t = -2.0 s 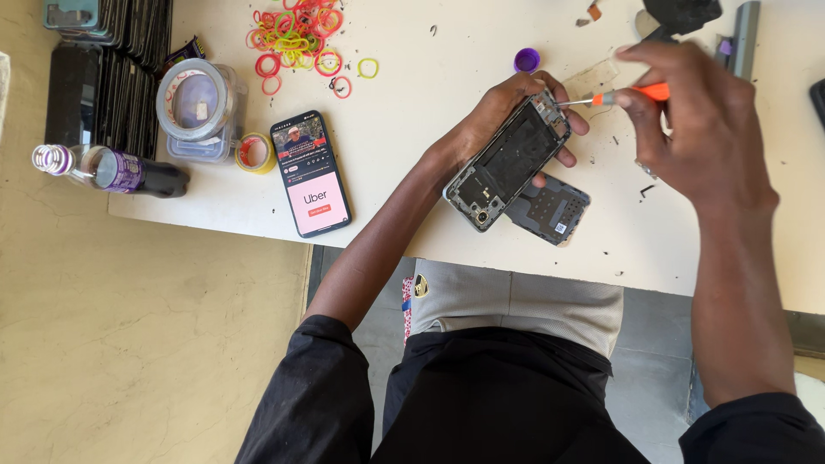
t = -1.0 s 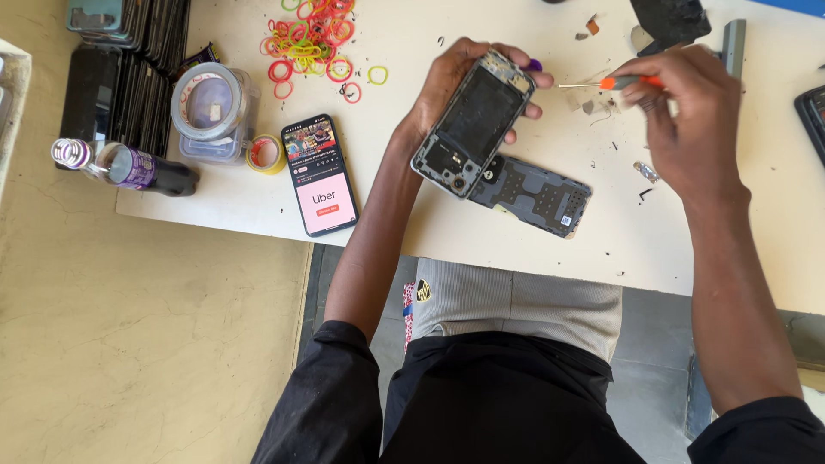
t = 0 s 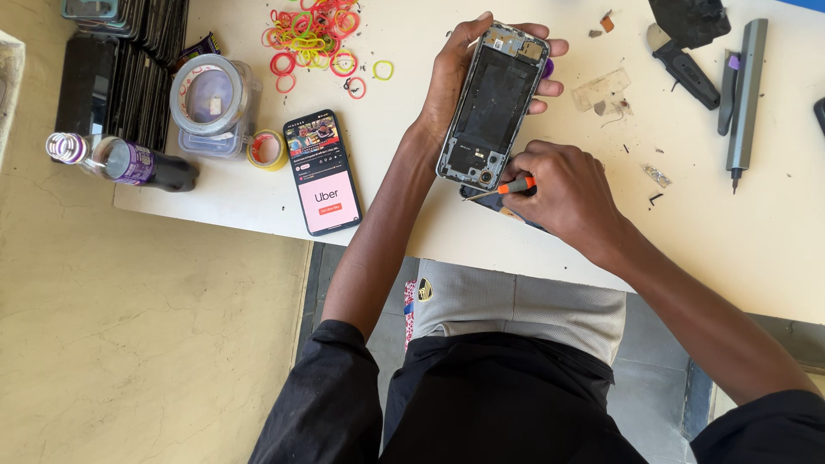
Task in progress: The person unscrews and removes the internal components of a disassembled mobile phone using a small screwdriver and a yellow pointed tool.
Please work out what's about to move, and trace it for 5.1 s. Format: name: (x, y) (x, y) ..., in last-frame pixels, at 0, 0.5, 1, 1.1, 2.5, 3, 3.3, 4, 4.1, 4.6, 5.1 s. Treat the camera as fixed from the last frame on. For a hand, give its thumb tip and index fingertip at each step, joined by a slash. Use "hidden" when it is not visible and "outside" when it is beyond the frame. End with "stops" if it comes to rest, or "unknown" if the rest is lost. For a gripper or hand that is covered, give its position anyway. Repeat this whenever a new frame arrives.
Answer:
opened phone chassis: (492, 106) (510, 127) (529, 147) (530, 146) (526, 148) (512, 139) (511, 139) (513, 143) (511, 143) stops
small orange screwdriver: (511, 187) (630, 82) (639, 79) (641, 79) (638, 97) (630, 79) (638, 87) (636, 94) (632, 96) (631, 87) (633, 96)
left hand: (481, 12)/(547, 30) (513, 28)/(580, 57) (539, 49)/(592, 82) (532, 48)/(589, 80) (537, 50)/(588, 88) (526, 48)/(570, 81) (519, 45)/(566, 81) (529, 50)/(567, 87) (529, 49)/(566, 90) stops
right hand: (510, 199)/(511, 182) (594, 96)/(607, 101) (607, 90)/(615, 97) (609, 91)/(620, 96) (603, 108)/(614, 91) (625, 93)/(629, 77) (632, 98)/(630, 88) (626, 110)/(622, 93) (615, 106)/(626, 73) (620, 98)/(624, 51) (618, 90)/(624, 55)

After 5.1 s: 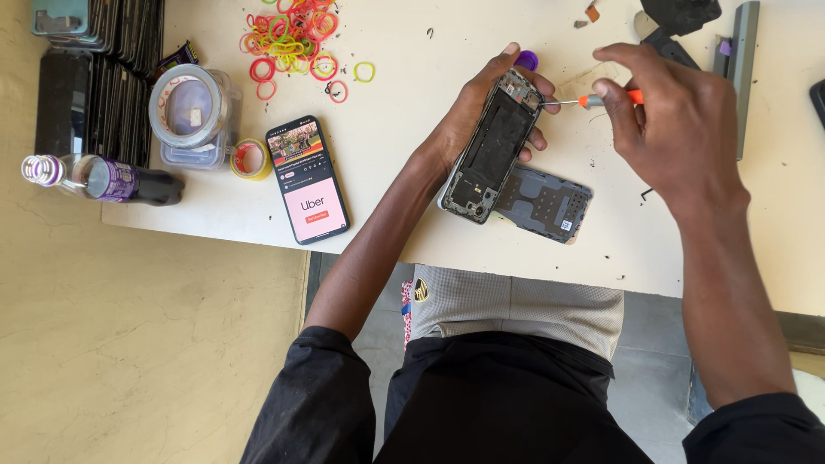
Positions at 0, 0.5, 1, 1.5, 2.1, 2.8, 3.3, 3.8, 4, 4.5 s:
opened phone chassis: (491, 146) (494, 145) (494, 145) (468, 107) (484, 106) (526, 157) (505, 125) (516, 134) (522, 142) (523, 144)
small orange screwdriver: (601, 99) (614, 94) (614, 98) (631, 70) (575, 114) (626, 99) (624, 107) (582, 164) stops
flat metal pry blade: (721, 57) (721, 57) (721, 57) (721, 57) (721, 57) (721, 57) (721, 57) (721, 57) (744, 61) (726, 43)
gray electric screwdriver pen: (741, 77) (741, 77) (741, 77) (741, 77) (741, 77) (741, 77) (741, 77) (741, 77) (741, 77) (764, 15)
left hand: (508, 46)/(547, 91) (512, 43)/(549, 91) (515, 45)/(550, 92) (438, 8)/(509, 17) (417, 49)/(463, 16) (523, 40)/(580, 81) (517, 107)/(557, 62) (549, 96)/(554, 55) (557, 108)/(556, 65) (562, 98)/(565, 69)
right hand: (599, 85)/(602, 50) (600, 94)/(614, 42) (603, 94)/(619, 53) (626, 78)/(628, 59) (548, 138)/(531, 107) (580, 127)/(561, 110) (597, 125)/(599, 108) (711, 82)/(735, 58) (710, 102)/(741, 74) (710, 87)/(715, 66)

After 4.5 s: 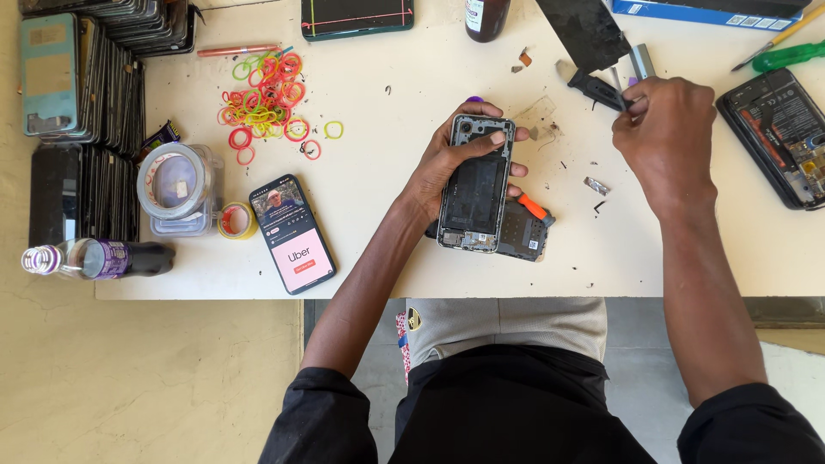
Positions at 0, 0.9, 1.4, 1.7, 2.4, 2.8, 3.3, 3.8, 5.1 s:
opened phone chassis: (476, 183) (475, 184) (475, 182) (477, 189) (479, 186) (481, 187) (478, 192) (480, 194) (456, 172)
yellow pointed brush tool: (782, 37) hidden hidden (763, 28) (607, 101) (608, 114) (612, 119) (609, 114) (564, 57)
flat metal pry blade: (619, 88) (599, 92) stops
gray electric screwdriver pen: (642, 64) (650, 110) stops
left hand: (501, 140)/(500, 115) (497, 152)/(499, 115) (495, 142)/(502, 114) (495, 138)/(501, 120) (502, 138)/(506, 115) (507, 137)/(510, 119) (507, 137)/(512, 130) (509, 140)/(515, 132) (475, 122)/(481, 96)
right hand: (628, 115)/(627, 97) (738, 42)/(749, 47) (754, 61)/(764, 56) (698, 75)/(711, 66) (527, 115)/(537, 110) (529, 120)/(543, 115) (528, 124)/(542, 123) (528, 127)/(543, 125) (563, 81)/(565, 85)

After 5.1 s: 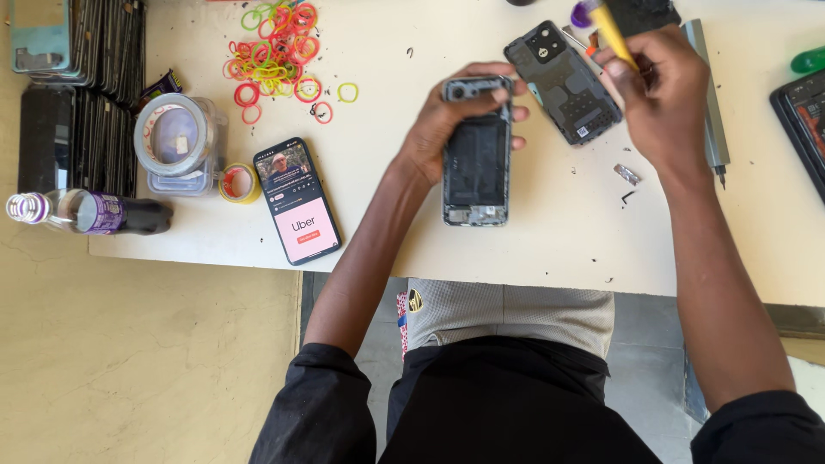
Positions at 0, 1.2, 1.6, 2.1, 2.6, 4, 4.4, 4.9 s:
opened phone chassis: (476, 152) (501, 175) (499, 182) stops
yellow pointed brush tool: (611, 32) (660, 100) (656, 99) (658, 115) (659, 109) (660, 115) (655, 120) (658, 123)
left hand: (503, 99)/(511, 71) (535, 124)/(542, 105) (539, 130)/(538, 118) (536, 128)/(535, 117) (538, 133)/(537, 124) stops
right hand: (602, 61)/(604, 65) (562, 107)/(582, 105) (564, 103)/(587, 104) (562, 109)/(584, 116) (561, 115)/(583, 113) (563, 115)/(586, 120) (554, 124)/(579, 127) (561, 118)/(583, 123)

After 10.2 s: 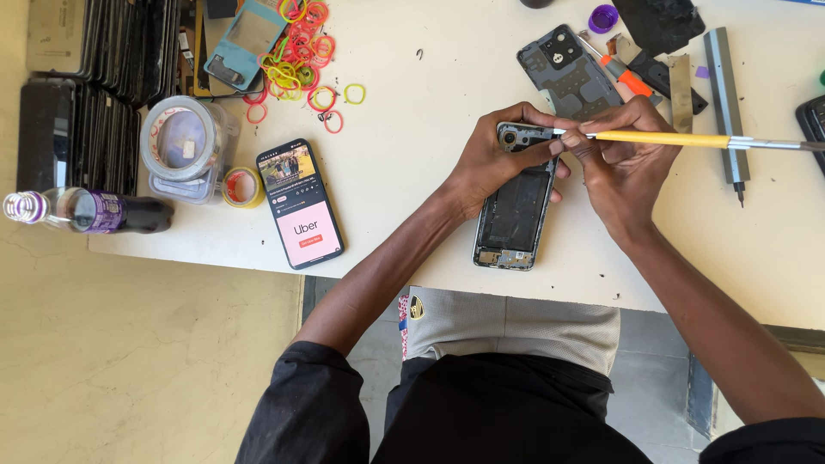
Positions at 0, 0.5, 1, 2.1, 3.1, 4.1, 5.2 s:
yellow pointed brush tool: (682, 139) (685, 137) (683, 141) (681, 144) (680, 152) (676, 164) (581, 106)
left hand: (562, 144)/(564, 135) (561, 145)/(568, 133) (563, 146)/(563, 136) (561, 149)/(564, 138) (564, 154)/(568, 141) (558, 166)/(560, 146) (553, 168)/(557, 139)
right hand: (569, 129)/(596, 133) (575, 131)/(598, 136) (571, 134)/(595, 134) (568, 135)/(593, 137) (565, 137)/(590, 141) (577, 147)/(585, 148) (578, 185)/(590, 160)

